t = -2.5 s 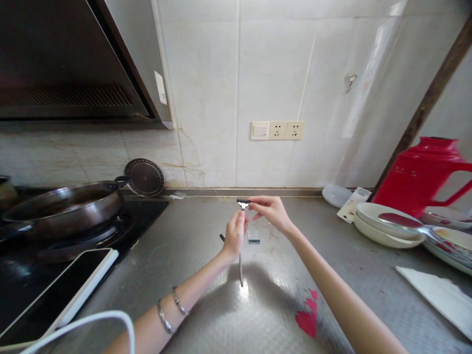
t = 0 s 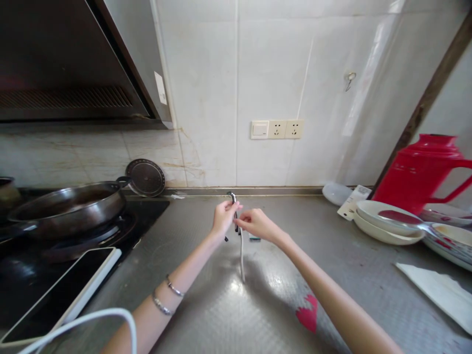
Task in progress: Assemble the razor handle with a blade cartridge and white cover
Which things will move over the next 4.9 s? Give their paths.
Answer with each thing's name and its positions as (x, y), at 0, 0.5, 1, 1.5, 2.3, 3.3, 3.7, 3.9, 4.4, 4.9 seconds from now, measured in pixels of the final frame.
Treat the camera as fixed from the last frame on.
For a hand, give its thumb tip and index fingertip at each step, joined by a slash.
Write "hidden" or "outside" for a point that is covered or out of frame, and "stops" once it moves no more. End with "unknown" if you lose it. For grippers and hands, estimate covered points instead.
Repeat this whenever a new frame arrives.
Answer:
black and silver razor: (235, 211) (237, 227) (235, 240) (230, 241) (231, 246) stops
black and green blade cartridge: (226, 239) (226, 239) (222, 238) (211, 227) (231, 225) (245, 224) (251, 222) (249, 224) (243, 217) (243, 220)
left hand: (240, 202)/(239, 205) (231, 229)/(227, 228) (227, 241)/(226, 234) (214, 229)/(212, 221) (233, 230)/(235, 216) (246, 223)/(245, 216) (247, 225)/(246, 223) (250, 229)/(249, 231) (245, 222)/(246, 225) (248, 224)/(249, 227)
right hand: (236, 220)/(243, 230) (238, 235)/(242, 245) (235, 246)/(236, 251) (230, 247)/(232, 245) (246, 224)/(243, 229) (250, 226)/(247, 226) (252, 222)/(249, 221) (249, 223)/(248, 223) (253, 221)/(250, 220) (249, 225)/(246, 222)

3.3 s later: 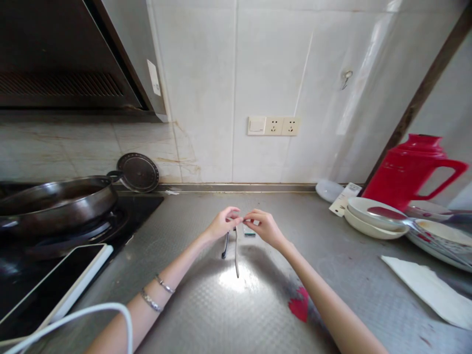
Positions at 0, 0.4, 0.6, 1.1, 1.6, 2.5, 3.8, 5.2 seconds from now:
black and green blade cartridge: (240, 219) (246, 218) (244, 219) (239, 213) (239, 215) (244, 219) (249, 230) (249, 231)
left hand: (241, 219)/(241, 212) (242, 220)/(241, 219) (244, 225)/(244, 227) (240, 218)/(241, 221) (243, 220)/(244, 222) (241, 218)/(241, 221) (238, 213)/(238, 218) (227, 246)/(224, 251)
right hand: (245, 222)/(242, 222) (247, 218)/(244, 217) (244, 219)/(243, 219) (248, 217)/(245, 216) (244, 221)/(241, 218) (247, 221)/(245, 221) (256, 230)/(253, 230) (250, 227)/(247, 231)

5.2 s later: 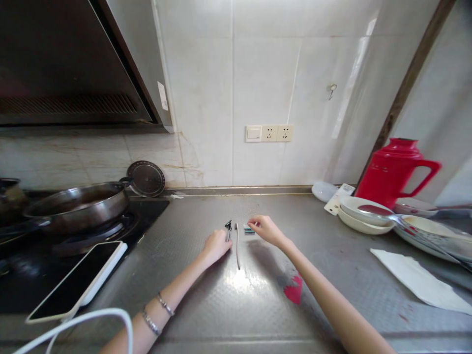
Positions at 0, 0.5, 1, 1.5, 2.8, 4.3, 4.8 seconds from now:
black and silver razor: (229, 233) (251, 226) (291, 232) (294, 233) stops
black and green blade cartridge: (249, 228) (249, 229) (250, 230) (250, 230) (250, 228) (279, 234) (314, 233)
white toothbrush: (237, 246) (237, 246) (240, 247) (240, 246) (305, 232) (308, 242) (308, 242)
clear plastic cartridge case: (249, 230) (249, 230) (249, 230) (249, 230) (249, 228) (279, 234) (314, 233)
left hand: (229, 242)/(227, 246) (256, 240)/(251, 244) (241, 248)/(234, 251) (238, 248)/(235, 249) (250, 237)/(250, 220) (275, 243)/(274, 217) (239, 231)/(239, 219)
right hand: (249, 224)/(247, 228) (250, 229)/(253, 240) (289, 230)/(294, 238) (292, 230)/(295, 234) (301, 227)/(306, 236) (286, 244)/(278, 227) (323, 241)/(313, 228)

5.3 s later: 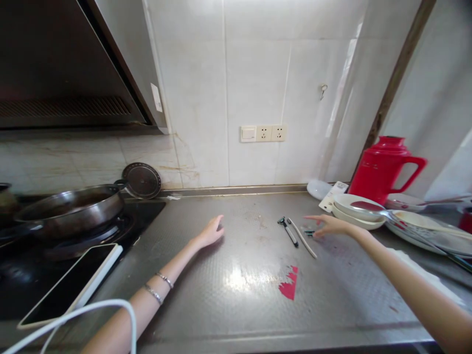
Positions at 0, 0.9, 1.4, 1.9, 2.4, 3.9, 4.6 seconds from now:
black and silver razor: (289, 232) (289, 232) (289, 232) (289, 232) (289, 232) (242, 224) (224, 230)
left hand: (223, 229)/(224, 218) (212, 231)/(215, 227) (212, 231)/(214, 226) (212, 230)/(214, 226) (212, 230)/(215, 226) (247, 222)/(244, 234) (228, 227)/(225, 230)
right hand: (315, 234)/(305, 217) (256, 231)/(252, 225) (256, 231)/(252, 226) (256, 230)/(252, 226) (279, 216)/(277, 214) (248, 237)/(251, 238) (301, 236)/(303, 241)

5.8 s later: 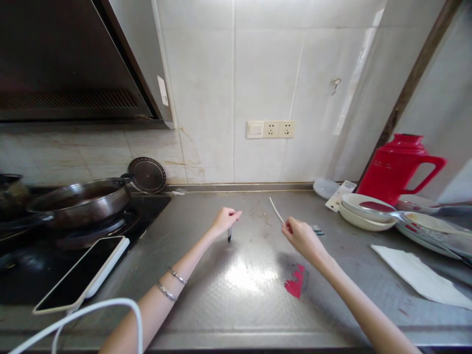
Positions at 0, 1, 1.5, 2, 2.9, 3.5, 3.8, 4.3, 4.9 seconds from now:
black and green blade cartridge: (318, 231) (318, 231) (318, 231) (318, 231) (318, 231) (317, 230) (290, 227) (264, 235) (256, 225)
white toothbrush: (281, 218) (253, 228) (247, 231) stops
clear plastic cartridge case: (317, 230) (317, 230) (317, 230) (317, 230) (317, 230) (318, 230) (290, 227) (264, 234) (256, 225)
left hand: (241, 212)/(238, 223) (253, 220)/(250, 230) (227, 219)/(225, 228) (226, 222)/(226, 229) (223, 215)/(221, 224) (240, 218)/(239, 219) (256, 236)/(255, 217) (264, 248)/(263, 229) (259, 233)/(254, 225)
right hand: (285, 226)/(287, 231) (254, 233)/(257, 244) (251, 237)/(251, 240) (248, 234)/(249, 236) (310, 225)/(300, 217) (322, 234)/(315, 222) (296, 235)/(287, 216) (271, 244)/(259, 223) (283, 237)/(275, 218)

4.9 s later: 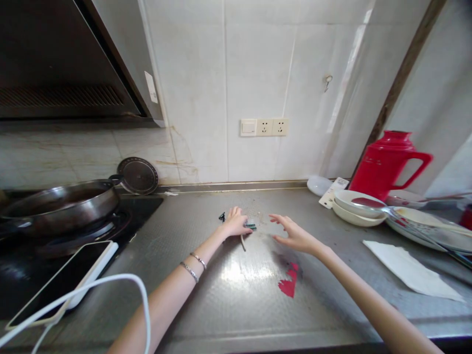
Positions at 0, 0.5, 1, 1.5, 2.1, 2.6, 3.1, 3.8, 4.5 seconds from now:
black and silver razor: (223, 220) (223, 220) (223, 220) (223, 220) (223, 220) (222, 222) (221, 221) (235, 214) (245, 223)
left hand: (253, 233)/(248, 225) (252, 235)/(248, 223) (232, 214)/(228, 203) (203, 223)/(197, 216) (202, 223)/(198, 217) (226, 230)/(219, 234) (224, 232)/(222, 234) (238, 232)/(238, 238) (237, 208)/(247, 211)
right hand: (276, 237)/(268, 217) (276, 237)/(269, 219) (275, 225)/(272, 215) (274, 222)/(272, 215) (275, 222)/(272, 217) (275, 222)/(272, 217) (275, 222)/(272, 217) (238, 216)/(233, 220) (246, 215)/(243, 229)

